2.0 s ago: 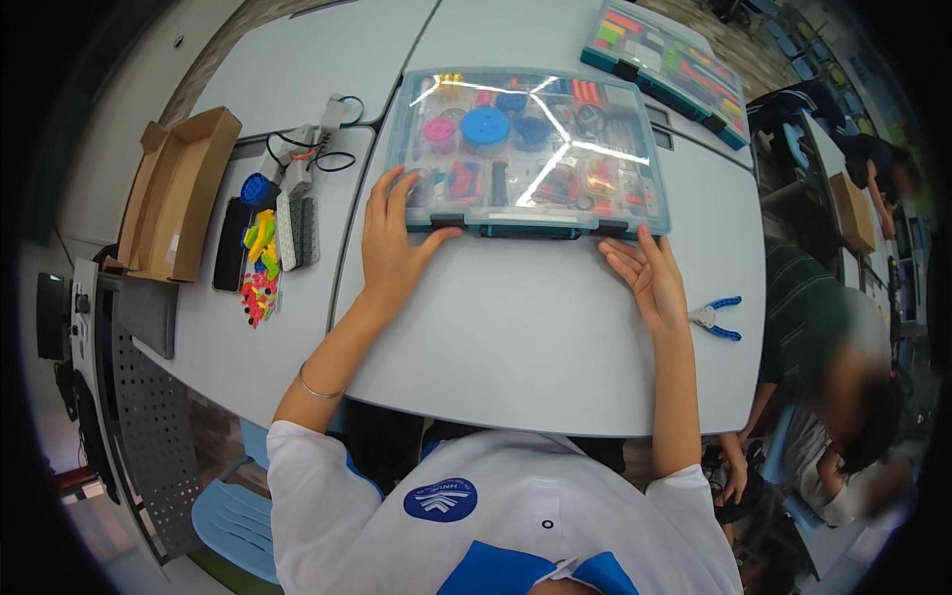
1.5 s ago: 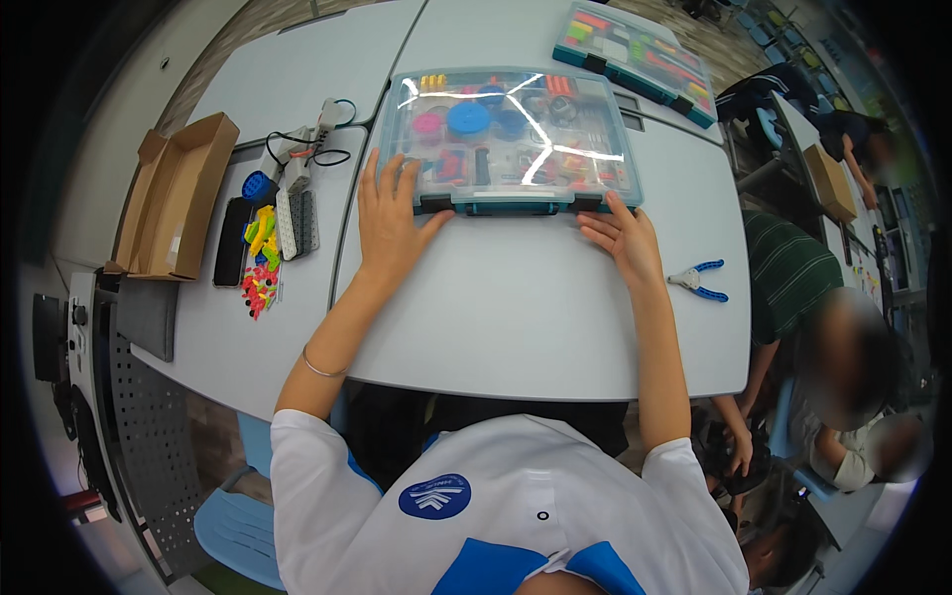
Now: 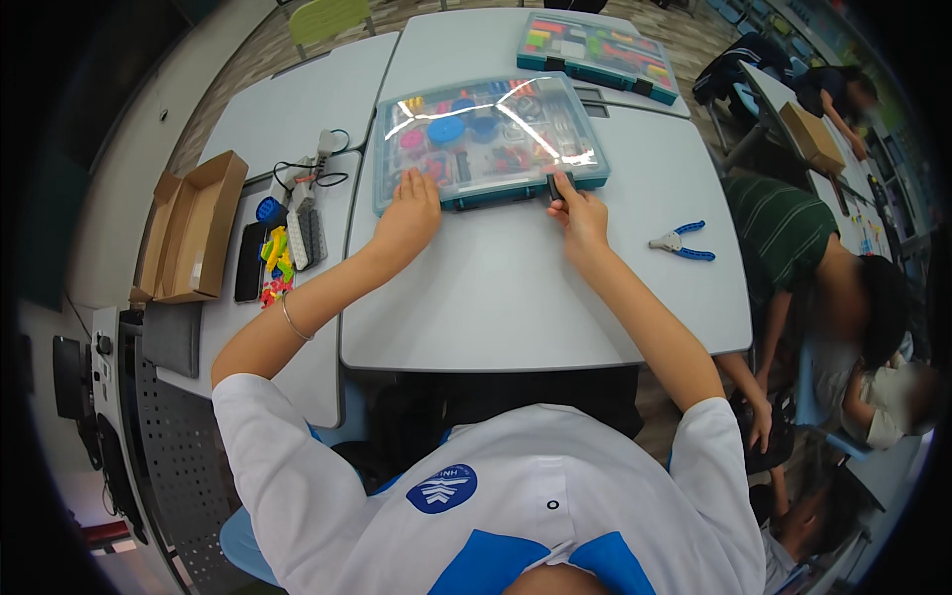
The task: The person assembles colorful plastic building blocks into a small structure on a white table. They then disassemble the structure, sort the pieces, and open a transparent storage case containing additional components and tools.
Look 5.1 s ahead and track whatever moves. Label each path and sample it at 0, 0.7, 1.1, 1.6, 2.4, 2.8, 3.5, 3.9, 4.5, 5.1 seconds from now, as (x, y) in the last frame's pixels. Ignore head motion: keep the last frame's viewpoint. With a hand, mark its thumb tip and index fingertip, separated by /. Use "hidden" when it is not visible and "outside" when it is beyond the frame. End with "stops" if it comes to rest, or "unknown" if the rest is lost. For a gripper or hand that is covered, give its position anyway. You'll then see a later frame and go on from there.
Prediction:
teal storage case with clear lid holding gears: (485, 146) (503, 179) (496, 169) (496, 165) (504, 203) (506, 182) stops
clear plastic parts tray: (485, 144) (502, 175) stops
stack of white plastic plates: hidden hidden (507, 226) (507, 226) (507, 226) (507, 226) (520, 221) (523, 195) (541, 193) (542, 190)
small clear box of red and black pins: (515, 159) (534, 198) stops
left hand: (415, 206)/(423, 175) (423, 244)/(438, 211) (407, 74)/(401, 57) outside (418, 55)/(403, 45) (415, 66)/(406, 36) (409, 198)/(411, 178) (404, 194)/(408, 172) (470, 249)/(473, 229) (472, 246)/(467, 232)
right hand: (558, 174)/(561, 189) (594, 224)/(621, 228) (605, 141)/(621, 130) (530, 238)/(533, 228) (535, 251)/(530, 224) (536, 244)/(532, 222) (542, 233)/(537, 217) (554, 200)/(552, 194) (568, 207)/(566, 196) (576, 198)/(572, 183)

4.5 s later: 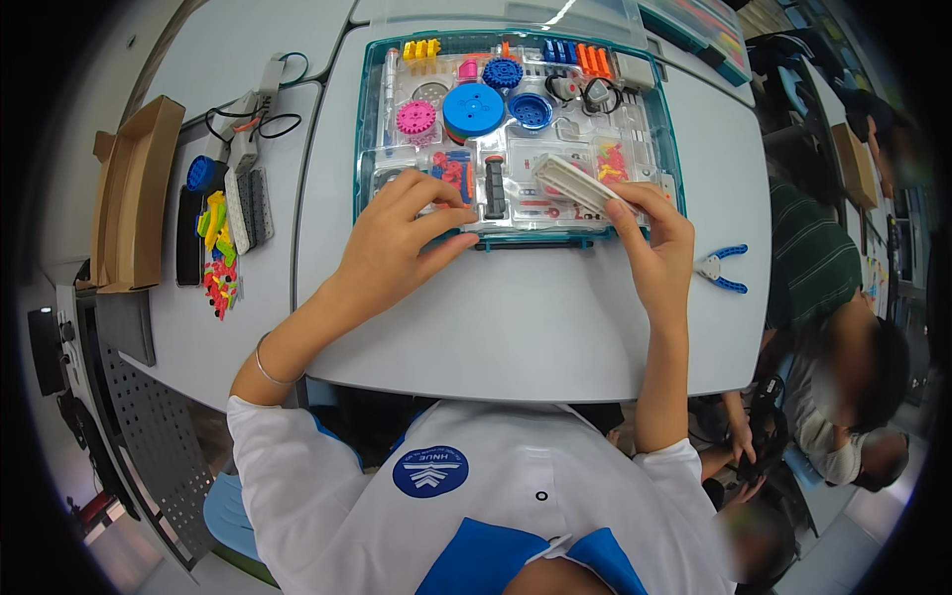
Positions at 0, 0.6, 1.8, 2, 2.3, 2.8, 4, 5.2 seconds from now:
stack of white plastic plates: (579, 186) (582, 185) (546, 223) (536, 247) (543, 238) (532, 236) (525, 234) (560, 190)
small clear box of red and black pins: (562, 170) (562, 170) (562, 170) (562, 170) (562, 170) (562, 170) (562, 170) (589, 142)
left hand: (464, 242)/(471, 217) (469, 239)/(462, 217) (465, 233)/(457, 215) (462, 234)/(457, 216) (460, 233)/(457, 216) (458, 231)/(455, 217) (461, 244)/(456, 217) (473, 263)/(489, 234)
right hand: (608, 207)/(607, 189) (622, 198)/(622, 179) (589, 228)/(588, 211) (556, 254)/(555, 238) (570, 244)/(574, 230) (561, 249)/(561, 233) (551, 243)/(562, 221) (590, 191)/(602, 177)

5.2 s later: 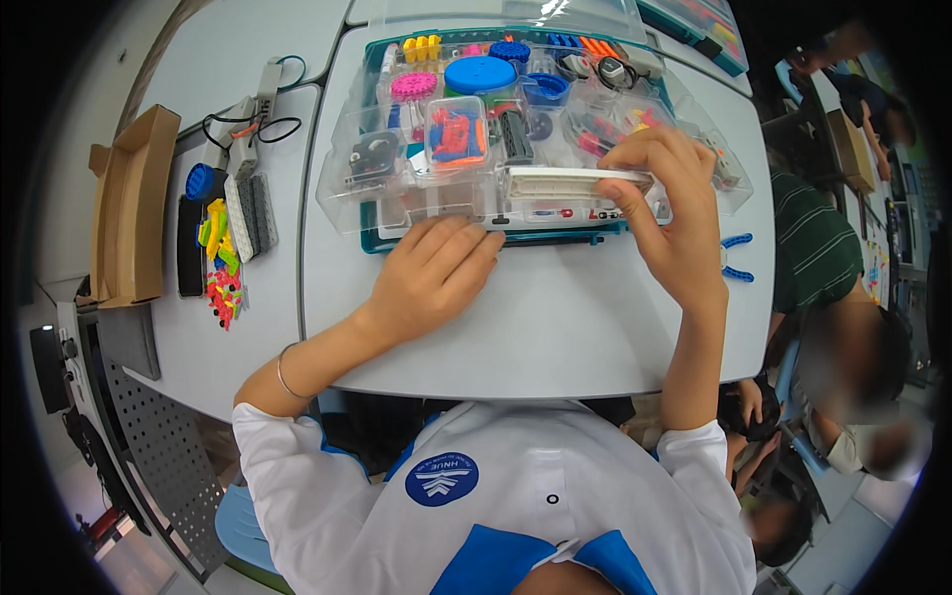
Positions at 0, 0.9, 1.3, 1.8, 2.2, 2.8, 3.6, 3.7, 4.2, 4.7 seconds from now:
clear plastic parts tray: (528, 119) (523, 79) (528, 77) (527, 74) (528, 73) (527, 71) (524, 69) (522, 69) (528, 130) (527, 132)
stack of white plastic plates: (573, 184) (576, 114) (578, 109) (575, 110) (573, 107) (570, 99) (576, 88) (574, 87) (559, 199) (557, 208)
printed parts layout sheet: (483, 216) (483, 216) (483, 216) (525, 155) (507, 138) (523, 144) (532, 161) (530, 160) (518, 169) (514, 171)
left hand: (483, 262)/(499, 232) (480, 246)/(484, 211) (456, 222)/(455, 188) (430, 213)/(442, 168) (433, 153)/(422, 133) (428, 161)/(426, 140) (444, 223)/(448, 198) (444, 222)/(447, 198) (442, 254)/(449, 204) (480, 284)/(487, 218)
right hand: (602, 185)/(613, 171) (627, 117)/(639, 114) (627, 111)/(639, 110) (623, 112)/(637, 112) (623, 106)/(638, 106) (623, 98)/(637, 98) (625, 89)/(638, 89) (622, 88)/(637, 89) (588, 201)/(601, 186) (580, 210)/(595, 190)

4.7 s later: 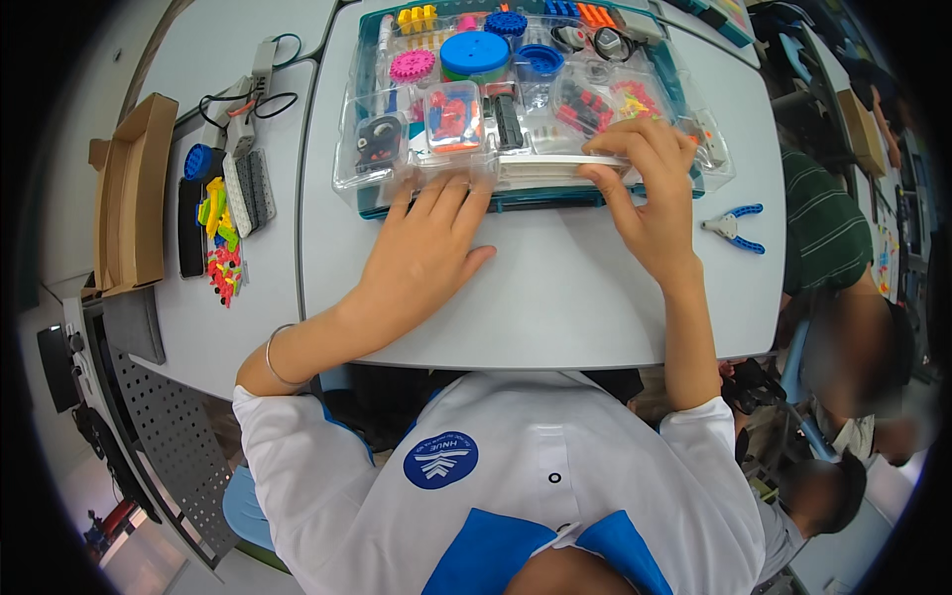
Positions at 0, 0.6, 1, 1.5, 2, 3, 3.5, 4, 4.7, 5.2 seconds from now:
stack of white plastic plates: (556, 170) (561, 159) (565, 153) (565, 150) (564, 150) (562, 153) (561, 162) (558, 166) (551, 171) (550, 177)
left hand: (480, 251)/(485, 182) (518, 231)/(530, 184) (564, 224)/(576, 184) (576, 230)/(584, 193) (560, 226)/(536, 171) (533, 232)/(485, 174) (523, 241)/(509, 187) (528, 217)/(491, 189) (478, 236)/(460, 175) (418, 232)/(395, 183)
right hand: (581, 171)/(596, 151) (591, 163)/(603, 145) (596, 158)/(607, 141) (596, 152)/(606, 138) (594, 152)/(606, 140) (594, 154)/(606, 140) (590, 163)/(603, 148) (585, 171)/(597, 152) (579, 175)/(591, 156) (573, 179)/(586, 161)

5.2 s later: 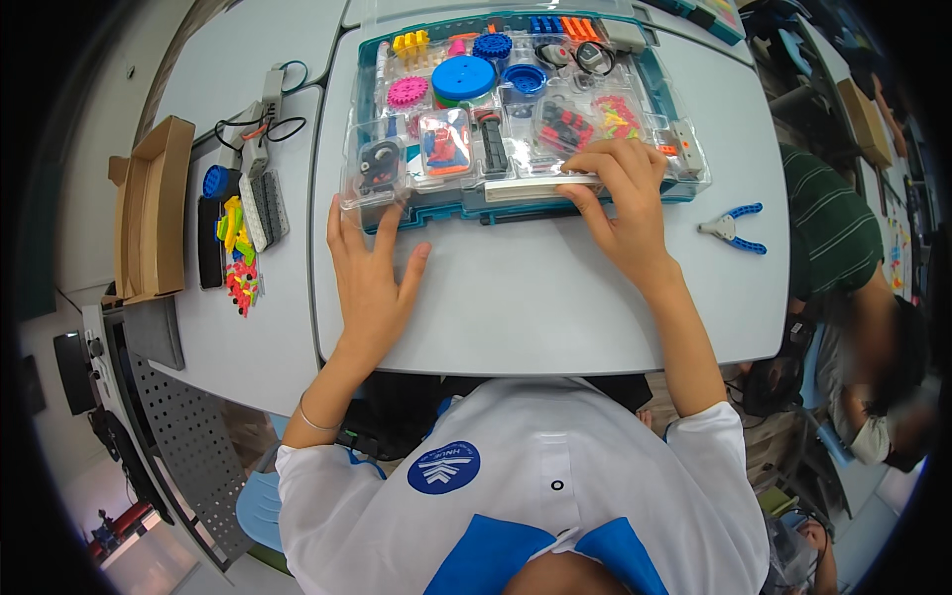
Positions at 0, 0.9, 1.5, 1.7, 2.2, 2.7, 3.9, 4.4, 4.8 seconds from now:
stack of white plastic plates: (538, 189) (536, 191) (537, 181) (539, 177) (540, 165) (543, 159) (521, 159) hidden hidden
left hand: (420, 246)/(397, 200) (359, 228)/(364, 206) (372, 199)/(349, 169) (386, 196)/(354, 152) (390, 189)/(373, 152) (401, 194)/(377, 152) (466, 207)/(475, 152) (476, 221)/(496, 171) (452, 200)/(473, 177)
right hand: (561, 190)/(572, 171) (554, 190)/(569, 168) (557, 179)/(572, 156) (558, 175)/(573, 153) (557, 163)/(571, 139) (562, 158)/(574, 138) (555, 172)/(541, 143) (552, 179)/(541, 159) (538, 184)/(522, 160)

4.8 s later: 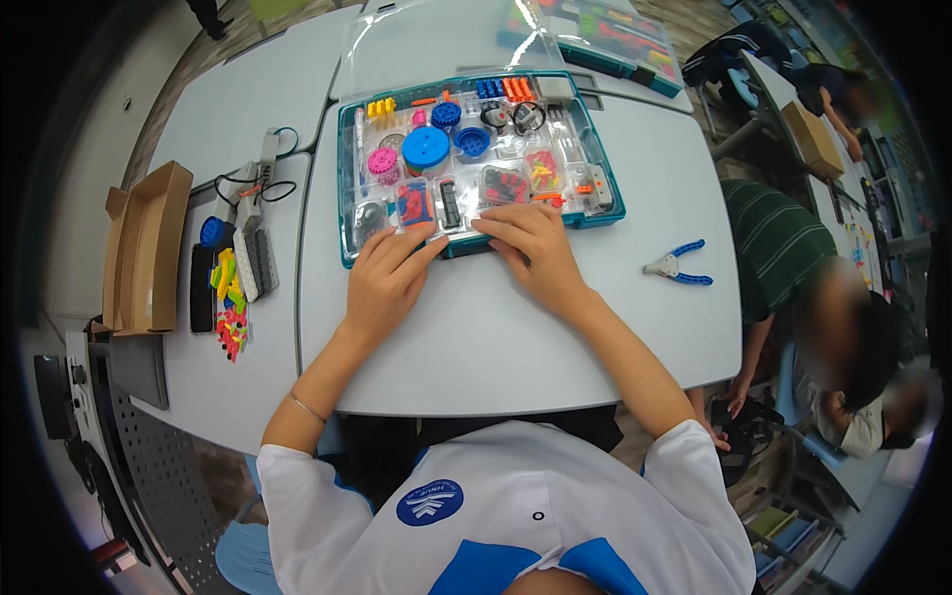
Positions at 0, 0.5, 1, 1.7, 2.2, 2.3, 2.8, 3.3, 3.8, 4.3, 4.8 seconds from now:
small clear box of red and black pins: (504, 184) (504, 184) (508, 191) (536, 170) (552, 180) (547, 179) (508, 189) (494, 209) (610, 158) (623, 162) (625, 161)
left hand: (421, 262)/(439, 241) (418, 265)/(432, 246) (418, 265)/(432, 246) (422, 279)/(431, 265) (428, 278)/(433, 265) (429, 278)/(434, 264) (427, 279)/(434, 266) (430, 278)/(435, 265) (445, 241)/(444, 230) (493, 217)/(495, 204) (527, 213)/(525, 204)
right hand: (495, 244)/(480, 224) (498, 216)/(503, 183) (481, 208)/(487, 175) (504, 190)/(523, 149) (543, 176)/(558, 139) (544, 177)/(557, 139) (499, 200)/(506, 168) (489, 221)/(489, 195) (630, 141)/(615, 133) stops

